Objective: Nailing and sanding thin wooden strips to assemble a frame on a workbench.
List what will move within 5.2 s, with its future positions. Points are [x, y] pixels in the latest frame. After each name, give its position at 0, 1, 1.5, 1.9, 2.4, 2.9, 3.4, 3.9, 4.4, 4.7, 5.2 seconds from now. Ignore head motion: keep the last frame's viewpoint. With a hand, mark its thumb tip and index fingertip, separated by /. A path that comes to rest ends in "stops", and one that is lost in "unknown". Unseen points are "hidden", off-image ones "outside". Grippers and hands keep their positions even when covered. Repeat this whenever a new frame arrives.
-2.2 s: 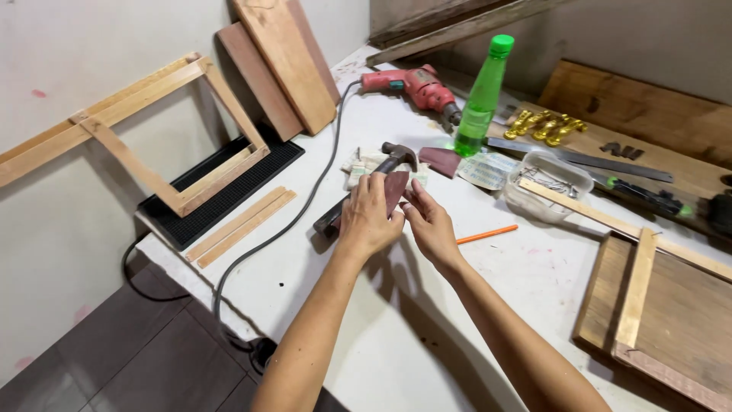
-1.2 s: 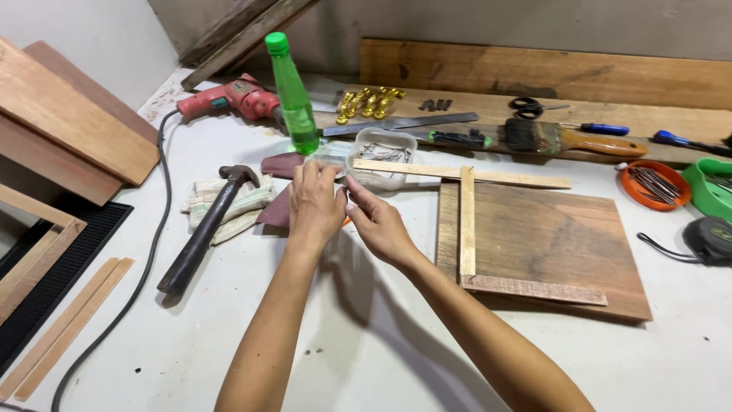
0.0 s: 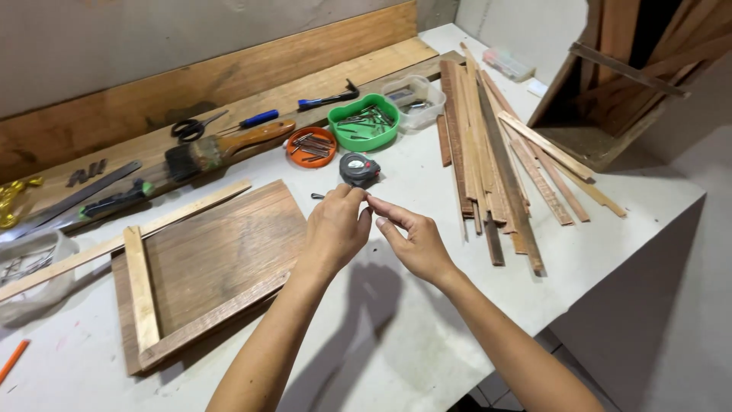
short tan wooden strip with chipped end: hidden hidden hidden hidden [497, 169] [491, 158] [461, 132] [457, 128] [453, 158] [457, 167] [462, 150]
bunch of thin wooden strips: [486, 154] [493, 138] [495, 139] [491, 132] [497, 136] [503, 126] [499, 120] [499, 120] [508, 125] [516, 121] [524, 122]
left hand: [365, 211]/[363, 200] [452, 172]/[449, 150] [474, 170]/[476, 151] [501, 182]/[498, 158] [460, 168]/[462, 155] [486, 170]/[508, 156] [444, 120]/[448, 109] [443, 113]/[444, 110] [450, 131]/[446, 114] [454, 138]/[450, 118] [516, 201]/[513, 166]
right hand: [378, 222]/[371, 197] [499, 177]/[497, 159] [515, 175]/[512, 154] [501, 193]/[507, 166] [524, 186]/[520, 166] [530, 182]/[521, 168] [525, 162]/[520, 147] [519, 170]/[511, 159] [513, 194]/[516, 164] [539, 180]/[545, 154] [553, 173]/[553, 147]

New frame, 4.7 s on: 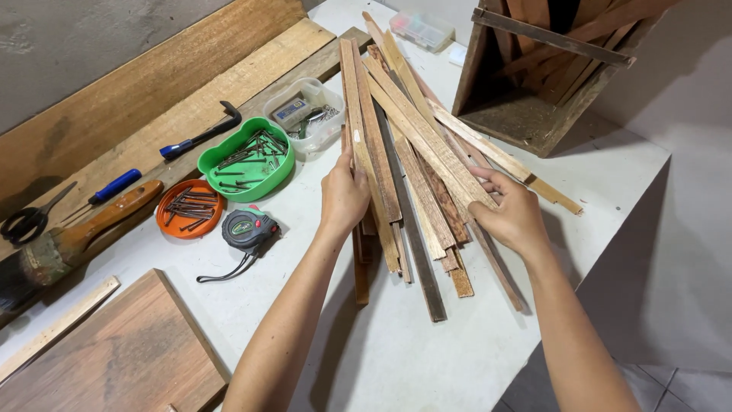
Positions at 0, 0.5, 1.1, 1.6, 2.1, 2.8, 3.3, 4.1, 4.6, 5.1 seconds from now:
short pale wooden strip: [483, 143] [483, 143] [483, 143] [483, 143] [483, 143] [483, 143] [483, 143] [455, 129] [475, 141] [434, 176]
short tan wooden strip with chipped end: [375, 200] [375, 181] [385, 183] [387, 200] [379, 199] [380, 203] [389, 167] hidden hidden hidden
bunch of thin wooden strips: [426, 143] [436, 142] [441, 131] [433, 140] [411, 156] [415, 165] [424, 157] [392, 150] [388, 154] [391, 159]
yellowish wooden strip with notched end: [542, 189] [542, 189] [542, 189] [542, 189] [542, 189] [542, 189] [542, 189] [542, 189] [467, 140] [546, 177]
left hand: [358, 172]/[349, 145] [448, 243]/[438, 194] [388, 192]/[377, 175] [384, 207]/[367, 166] [373, 206]/[357, 171] [377, 203]/[366, 174] [431, 208]/[435, 184] [415, 202]/[408, 180] [396, 193]/[390, 183] [379, 195]/[376, 178]
right hand: [471, 206]/[473, 169] [486, 195]/[480, 158] [494, 189]/[491, 151] [472, 204]/[481, 162] [436, 230]/[441, 193] [441, 227]/[445, 194] [457, 232]/[451, 197] [460, 168]/[465, 160] [487, 190]/[483, 184] [450, 240]/[451, 205]

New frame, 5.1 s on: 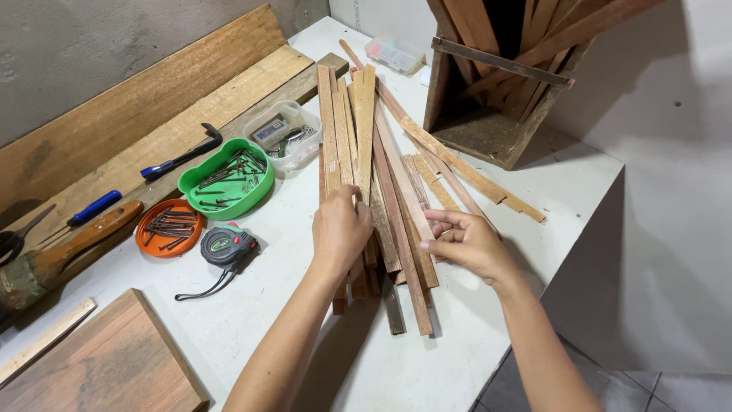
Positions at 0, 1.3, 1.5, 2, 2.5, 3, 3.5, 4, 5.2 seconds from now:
short pale wooden strip: [404, 187] [414, 200] [406, 206] [391, 196] [376, 211] [268, 267] [110, 397] outside outside
bunch of thin wooden strips: [366, 172] [364, 195] [364, 195] [364, 195] [364, 195] [364, 195] [364, 195] [364, 195] hidden
left hand: [356, 206]/[354, 190] [365, 160]/[350, 129] [363, 163]/[355, 136] [322, 176]/[314, 162] [314, 250]/[314, 243] [275, 345]/[278, 315] outside/[178, 401] outside outside
right hand: [424, 247]/[425, 214] [462, 234]/[447, 249] [446, 247]/[436, 265] [460, 209]/[457, 207] [436, 179]/[439, 151] [292, 243]/[303, 189] [166, 377]/[152, 313] outside/[94, 365] outside

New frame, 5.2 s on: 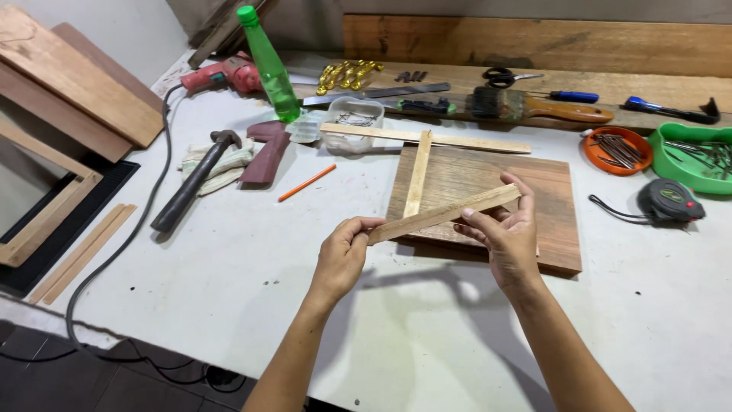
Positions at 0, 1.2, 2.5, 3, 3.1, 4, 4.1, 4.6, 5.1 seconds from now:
maroon sandpaper piece: [265, 160] [265, 160] [305, 201] [244, 212] [271, 201] [286, 206] [247, 218] [286, 203] [303, 202]
short pale wooden strip: [444, 213] [264, 224] [251, 217] [258, 217] [261, 221] [255, 218] [252, 217] [246, 220] [250, 223]
left hand: [363, 234]/[383, 226] [212, 223]/[223, 224] [299, 214]/[290, 196] [225, 230]/[227, 222] [253, 217]/[254, 205] [268, 229]/[266, 221] [232, 234]/[229, 228] [272, 220]/[269, 215] [283, 219]/[285, 213]
right hand: [468, 212]/[502, 174] [301, 222]/[304, 210] [309, 218]/[306, 207] [299, 209]/[292, 202] [301, 211]/[294, 204] [296, 208]/[293, 201] [295, 205]/[295, 201] [296, 208]/[291, 201] [302, 215]/[295, 207]

